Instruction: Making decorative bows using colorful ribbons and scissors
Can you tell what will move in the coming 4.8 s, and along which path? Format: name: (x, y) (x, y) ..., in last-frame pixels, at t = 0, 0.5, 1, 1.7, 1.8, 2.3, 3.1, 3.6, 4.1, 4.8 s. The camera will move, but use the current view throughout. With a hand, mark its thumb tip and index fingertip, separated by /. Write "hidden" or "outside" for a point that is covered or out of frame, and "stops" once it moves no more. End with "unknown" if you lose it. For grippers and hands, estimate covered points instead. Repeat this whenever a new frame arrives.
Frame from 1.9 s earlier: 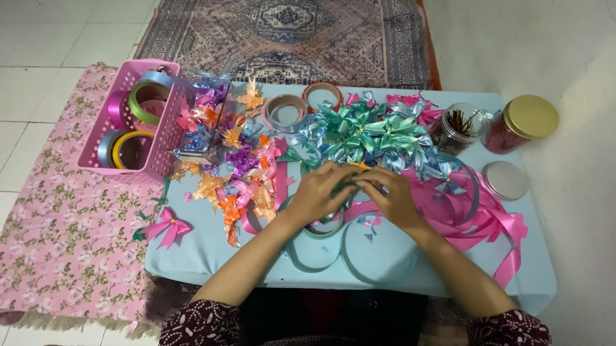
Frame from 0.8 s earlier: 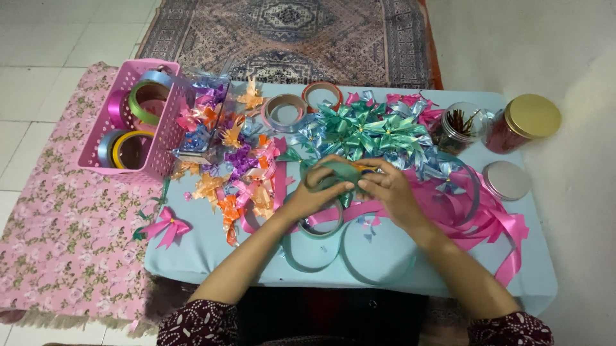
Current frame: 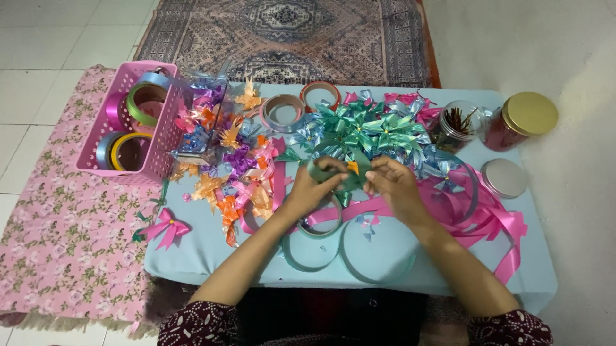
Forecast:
teal ribbon bow: (345, 175) (342, 171) (336, 165) (341, 178) (343, 177) (342, 177) (350, 182) (357, 188) (352, 194) (359, 198)
left hand: (347, 179)/(346, 173) (343, 177)/(342, 162) (344, 181)/(341, 174) (349, 194)/(345, 184) (348, 194)/(345, 184) (347, 186)/(346, 178) (347, 187)/(346, 176) (353, 200)/(353, 195) (339, 202)/(351, 186) (351, 204)/(356, 192)
right hand: (369, 176)/(368, 170) (355, 181)/(359, 179) (358, 182)/(360, 171) (356, 186)/(354, 180) (357, 184)/(356, 180) (358, 183)/(360, 180) (361, 183)/(362, 180) (374, 178)/(364, 178) (359, 193)/(357, 186) (364, 198)/(361, 190)

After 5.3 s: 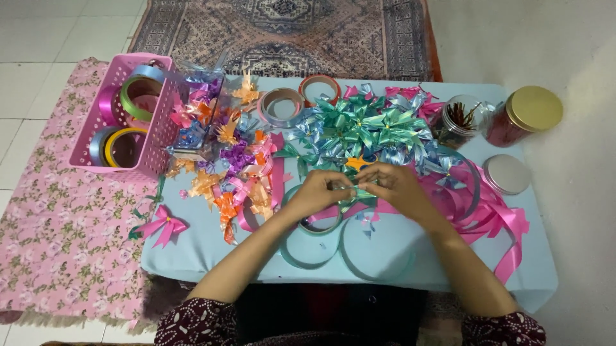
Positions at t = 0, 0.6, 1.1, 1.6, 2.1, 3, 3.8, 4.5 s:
teal ribbon bow: (356, 191) (356, 173) (353, 171) (354, 175) (356, 180) (353, 173) (356, 186) (358, 186)
left hand: (352, 196)/(352, 189) (349, 177)/(347, 169) (345, 172)/(342, 166) (347, 174)/(344, 171) (351, 185)/(350, 176) (348, 173)/(344, 169) (353, 189)/(351, 182) (350, 186)/(349, 181)
right hand: (363, 189)/(358, 177) (353, 193)/(359, 147) (352, 191)/(359, 151) (358, 180)/(362, 150) (365, 178)/(364, 171) (355, 189)/(360, 155) (365, 178)/(363, 171) (427, 133)/(427, 130)

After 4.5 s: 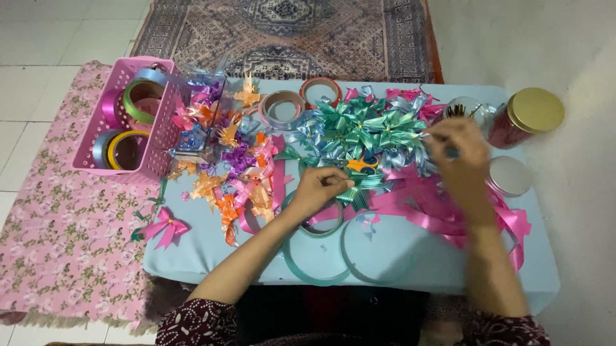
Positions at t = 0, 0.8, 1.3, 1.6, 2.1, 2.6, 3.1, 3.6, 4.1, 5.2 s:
teal ribbon bow: (358, 187) (356, 186) (356, 185) (356, 185) (354, 179) (350, 176) (350, 176) (351, 178) (354, 180) (350, 176)
gold twist tie: hidden hidden (478, 108) (484, 114) (473, 120) (354, 175) (351, 174) (350, 177) (350, 180) (351, 172)
left hand: (350, 187)/(349, 182) (346, 183)/(346, 186) (347, 182)/(347, 183) (347, 181)/(347, 183) (343, 177)/(342, 178) (342, 174)/(338, 170) (341, 173)/(337, 171) (343, 176)/(341, 172) (345, 184)/(344, 175) (342, 172)/(338, 165)
right hand: (427, 134)/(426, 131) (479, 110)/(477, 106) (495, 107)/(492, 89) (503, 119)/(498, 107) (489, 120)/(488, 105) (366, 180)/(365, 175) (364, 178)/(359, 175) (357, 178)/(358, 174) (355, 183)/(356, 179) (360, 176)/(364, 171)

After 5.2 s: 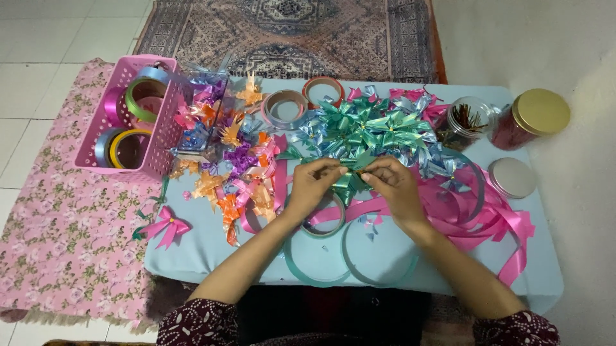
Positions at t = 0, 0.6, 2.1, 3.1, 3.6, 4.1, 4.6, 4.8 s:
teal ribbon bow: (352, 176) (353, 178) (356, 180) (358, 184) (357, 186) (355, 191) (349, 198) (350, 198)
gold twist tie: (353, 172) (351, 178) (353, 181) hidden hidden hidden hidden (353, 193)
left hand: (344, 172)/(340, 165) (349, 177)/(350, 172) (351, 178)/(348, 174) (352, 185)/(352, 176) (350, 186)/(351, 179) (348, 189)/(349, 183) stops
right hand: (362, 176)/(366, 171) (360, 181)/(361, 174) (355, 180)/(364, 171) (356, 184)/(363, 169) (355, 182)/(357, 164) (354, 201)/(350, 183) (358, 204)/(355, 190) (357, 203)/(356, 191)

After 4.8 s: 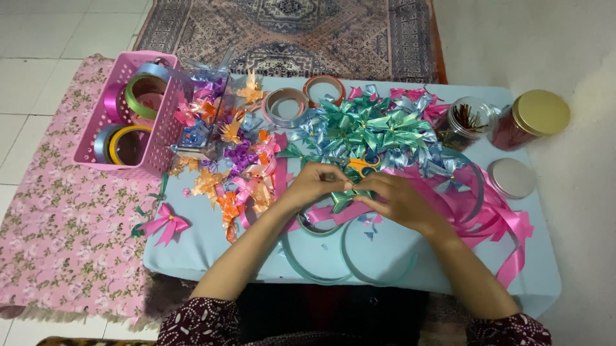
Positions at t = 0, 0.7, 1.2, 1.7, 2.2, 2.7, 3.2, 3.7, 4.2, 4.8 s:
teal ribbon bow: (351, 196) (355, 194) (353, 194) (354, 195) (354, 197) (354, 193) (353, 196) (354, 198) (370, 200) (373, 205)
left hand: (348, 187)/(349, 183) (350, 187)/(352, 185) (350, 188)/(351, 185) (349, 188)/(349, 185) (352, 190)/(352, 189) (357, 192)/(352, 185) (353, 201)/(352, 197) (355, 198)/(355, 195) (361, 196)/(360, 199) (366, 198)/(364, 202)
right hand: (358, 202)/(357, 190) (367, 184)/(360, 181) (362, 187)/(358, 183) (361, 201)/(359, 186) (362, 200)/(358, 192) (361, 195)/(360, 188) (365, 197)/(362, 190) (363, 188)/(360, 187) (365, 189)/(362, 191) (367, 196)/(359, 194)

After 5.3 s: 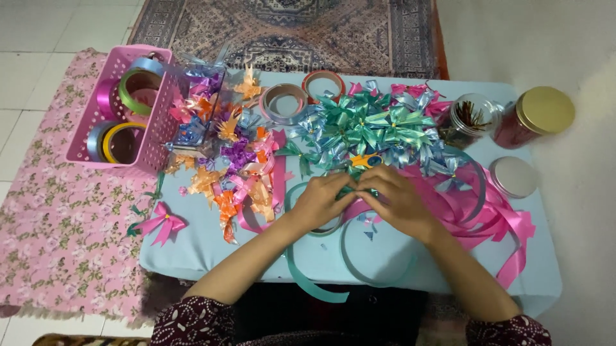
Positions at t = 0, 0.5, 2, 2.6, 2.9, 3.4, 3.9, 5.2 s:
teal ribbon bow: (354, 190) (352, 187) (346, 188) (349, 184) (349, 186) (350, 193) (347, 190) (355, 218)
left hand: (355, 192)/(355, 188) (358, 191)/(357, 188) (352, 177)/(352, 172) (352, 185)/(349, 179) (349, 186)/(348, 179) (353, 189)/(354, 189) (353, 192)/(354, 184) (347, 221)/(355, 218)
right hand: (360, 194)/(358, 190) (361, 183)/(362, 186) (350, 182)/(357, 184) (368, 178)/(364, 166) (364, 191)/(361, 178) (366, 198)/(361, 187) (365, 206)/(363, 199) (370, 220)/(372, 219)

